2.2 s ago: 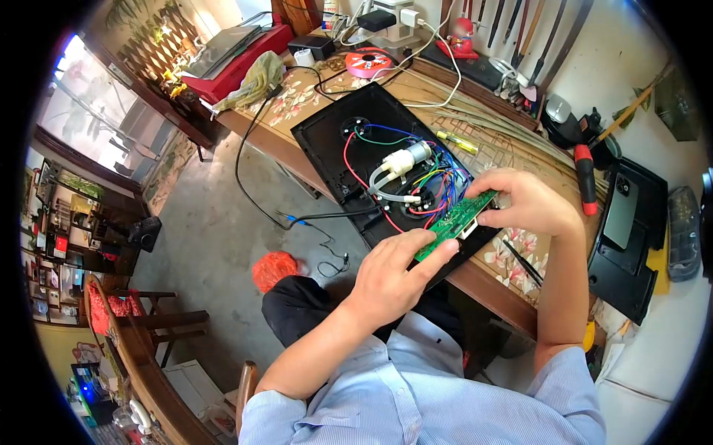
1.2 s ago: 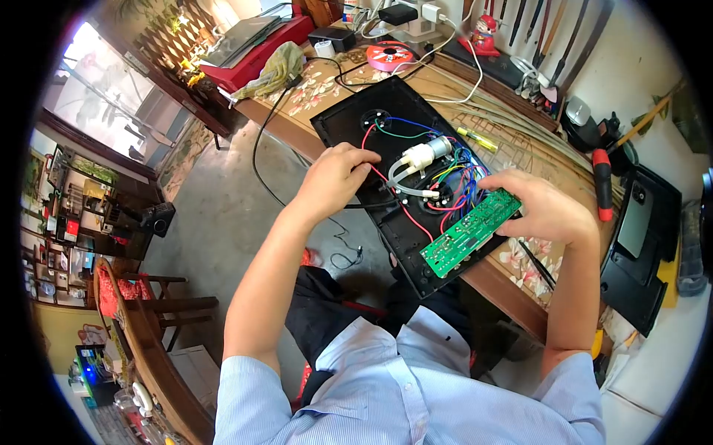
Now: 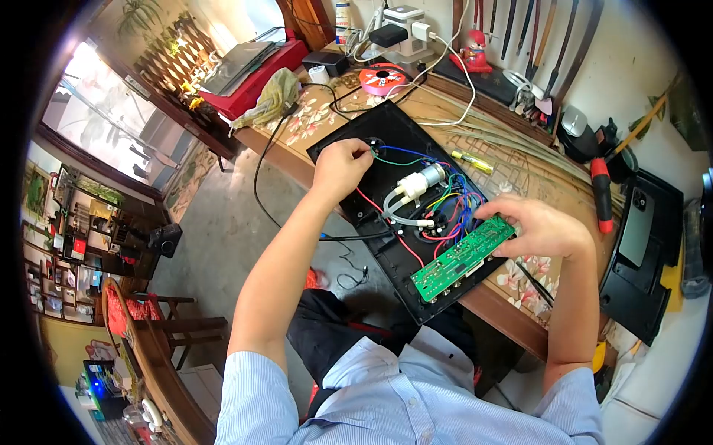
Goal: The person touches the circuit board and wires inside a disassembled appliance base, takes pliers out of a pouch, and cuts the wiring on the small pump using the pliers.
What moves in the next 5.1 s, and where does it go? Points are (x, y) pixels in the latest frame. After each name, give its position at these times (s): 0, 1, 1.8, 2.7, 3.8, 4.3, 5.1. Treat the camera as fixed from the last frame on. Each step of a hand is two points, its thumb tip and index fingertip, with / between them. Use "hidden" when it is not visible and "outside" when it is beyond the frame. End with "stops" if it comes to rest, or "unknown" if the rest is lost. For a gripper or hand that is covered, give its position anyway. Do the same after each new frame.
left hand: (370, 156)/(367, 152) (411, 162)/(406, 155) (397, 185)/(392, 181) (368, 187)/(368, 179) (426, 240)/(426, 232) (417, 235)/(417, 228) (422, 244)/(423, 237)
right hand: (501, 253)/(480, 216) (500, 253)/(480, 216) (498, 250)/(480, 214) (501, 249)/(485, 220) (509, 247)/(496, 221) stops

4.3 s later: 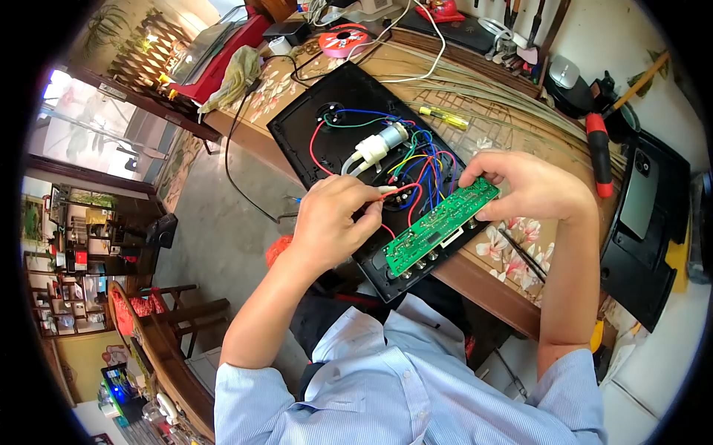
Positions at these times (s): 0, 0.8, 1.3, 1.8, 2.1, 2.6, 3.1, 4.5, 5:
green and yellow circuit board: (441, 226) (443, 227) (441, 227) (402, 245) stops
left hand: (375, 205)/(375, 197) (382, 215)/(383, 207) (344, 239)/(339, 236) (367, 256)/(371, 251) (365, 257)/(368, 249) (339, 244)/(344, 236) (321, 243)/(330, 230) (271, 223)/(274, 223) (295, 300)/(285, 294)
right hand: (485, 218)/(468, 184) (486, 217)/(471, 185) (486, 222)/(469, 184) (473, 170)/(476, 167) (470, 172)/(480, 175) (460, 190)/(475, 192) (449, 198)/(463, 197) (443, 119)/(442, 114) (431, 141)/(424, 132)

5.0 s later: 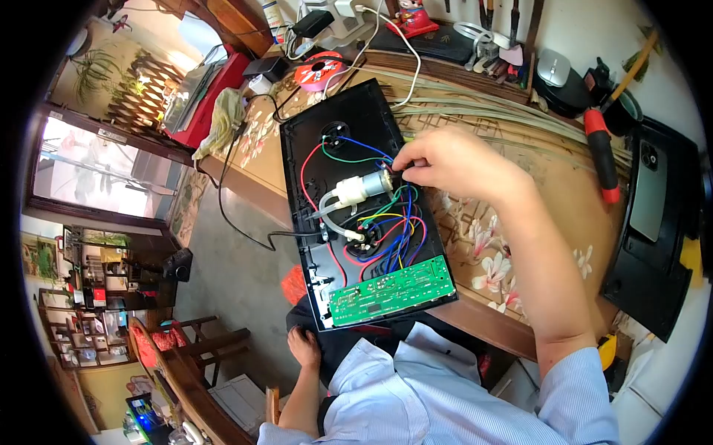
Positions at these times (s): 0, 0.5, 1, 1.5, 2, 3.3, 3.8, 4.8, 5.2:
green and yellow circuit board: (391, 291) (391, 291) (391, 291) (391, 291) (391, 291) (393, 291) (391, 291) (359, 261) (332, 215)
left hand: (307, 331)/(298, 327) (308, 329)/(300, 327) (307, 329)/(300, 327) (307, 329)/(300, 326) (271, 322)/(259, 310) (388, 324)/(356, 281) (384, 324)/(358, 285) (320, 277)/(332, 265) (288, 216)/(322, 228)
right hand: (412, 176)/(405, 167) (409, 172)/(402, 165) (414, 178)/(414, 168) (420, 221)/(428, 211) (423, 175)/(427, 166) (424, 165)/(419, 159) (417, 175)/(411, 168) (411, 171)/(410, 162) (411, 165)/(410, 157)

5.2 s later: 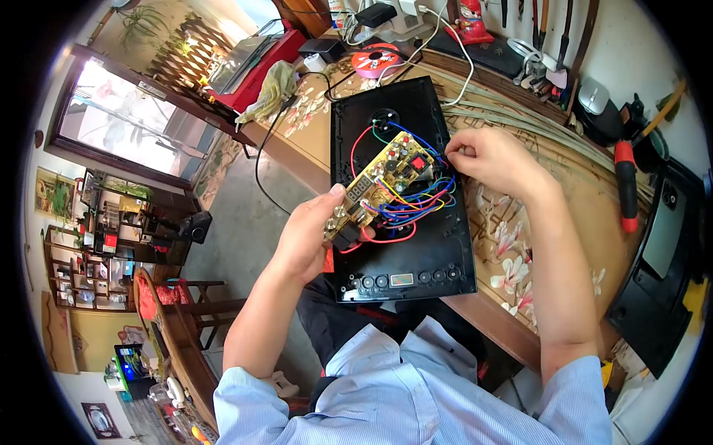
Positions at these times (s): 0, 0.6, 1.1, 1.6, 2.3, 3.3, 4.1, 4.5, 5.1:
green and yellow circuit board: (377, 189) (371, 181) (364, 170) (360, 171) (372, 201) (410, 277) stops
left hand: (335, 183)/(363, 201) (331, 174)/(355, 191) (327, 165)/(351, 181) (322, 168)/(345, 181) (321, 213)/(350, 214) (392, 306)/(396, 263) (399, 307)/(400, 267) (399, 307)/(399, 261) (413, 241)/(411, 217)
right hand: (455, 159)/(454, 153) (451, 188)/(441, 184) (437, 173)/(438, 171) (440, 171)/(439, 168) (455, 182)/(451, 176) (441, 183)/(461, 182) (443, 173)/(464, 178) (447, 198)/(466, 202) (449, 211)/(460, 210)

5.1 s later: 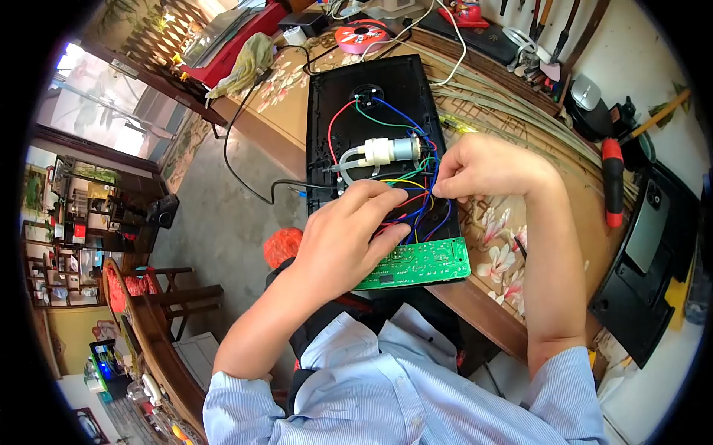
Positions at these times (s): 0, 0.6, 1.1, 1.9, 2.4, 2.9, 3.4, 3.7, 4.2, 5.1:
green and yellow circuit board: (401, 265) (401, 265) (401, 265) (401, 265) (401, 265) (399, 261) (401, 262) (396, 246) (384, 205) (337, 178)
left hand: (400, 226)/(400, 200) (344, 220)/(359, 210) (379, 265)/(365, 256) (357, 255)/(371, 238) (383, 268)/(386, 237) (412, 288)/(398, 236) (409, 292)/(396, 235) (399, 279)/(389, 228) (372, 218)/(385, 210) (322, 144)/(357, 162)
right hand: (439, 195)/(449, 194) (440, 191)/(450, 196) (438, 194)/(453, 199) (442, 197)/(456, 202) (439, 198)/(452, 201) (440, 198)/(455, 202) (438, 192)/(450, 199) (438, 197)/(428, 197) (436, 207)/(430, 198) (407, 190)/(419, 184)

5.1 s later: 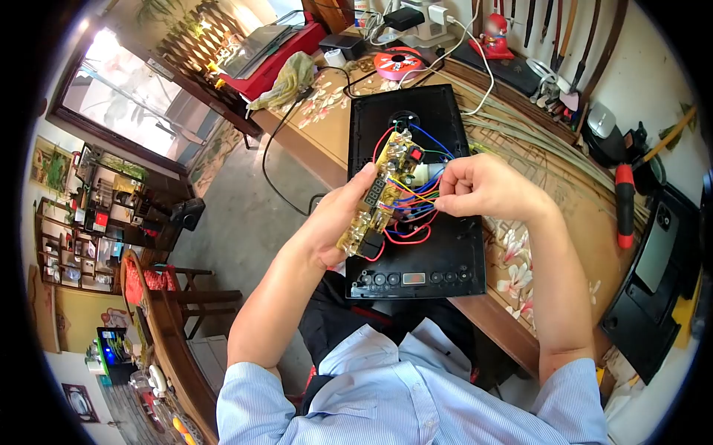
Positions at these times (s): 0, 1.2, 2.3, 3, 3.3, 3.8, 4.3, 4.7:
green and yellow circuit board: (378, 195) (393, 199) (425, 235) (406, 211) (386, 206) (394, 208) (383, 201) (380, 198)
left hand: (367, 163)/(396, 182) (381, 176)/(413, 188) (428, 255)/(423, 232) (400, 207)/(406, 208) (375, 192)/(397, 198) (382, 192)/(403, 199) (369, 172)/(399, 180) (367, 166)/(402, 179)
right hand: (440, 209)/(451, 205) (456, 191)/(462, 183) (478, 214)/(469, 205) (468, 199)/(466, 189) (481, 179)/(481, 174) (475, 201)/(465, 190) (450, 203)/(449, 198) (444, 192)/(444, 187)

